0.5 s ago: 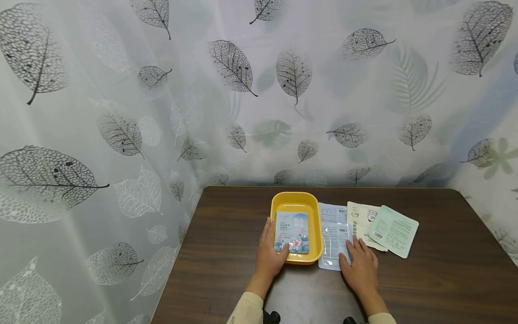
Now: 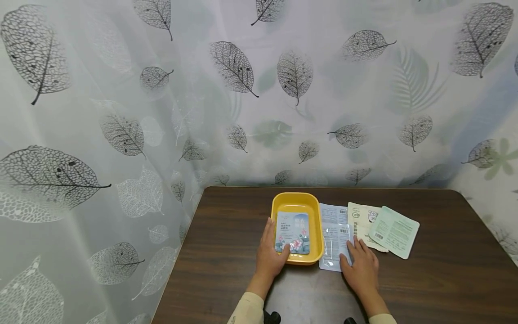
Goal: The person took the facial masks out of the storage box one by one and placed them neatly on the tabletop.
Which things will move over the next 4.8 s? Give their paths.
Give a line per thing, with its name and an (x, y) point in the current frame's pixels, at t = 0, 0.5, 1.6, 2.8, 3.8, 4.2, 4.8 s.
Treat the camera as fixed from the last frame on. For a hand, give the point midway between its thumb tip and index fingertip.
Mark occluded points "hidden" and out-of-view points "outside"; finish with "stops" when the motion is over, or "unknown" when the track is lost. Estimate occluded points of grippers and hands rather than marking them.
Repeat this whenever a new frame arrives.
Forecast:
light blue floral facial mask packet: (293, 232) (293, 232) (293, 232) (292, 227) (288, 224) (289, 222) (296, 214)
right hand: (348, 248) (348, 248) (318, 208) (302, 214) (289, 221) (293, 218) (300, 211)

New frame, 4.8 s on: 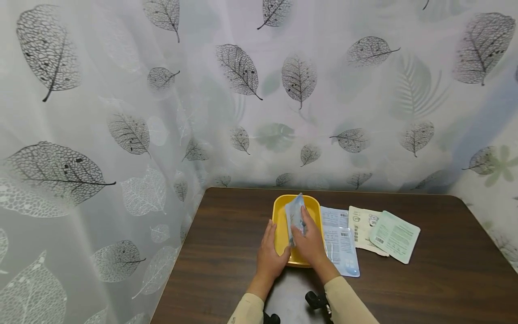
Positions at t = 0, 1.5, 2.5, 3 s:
light blue floral facial mask packet: (295, 219) (370, 250) stops
right hand: (300, 215) (385, 247) (383, 253) (383, 252)

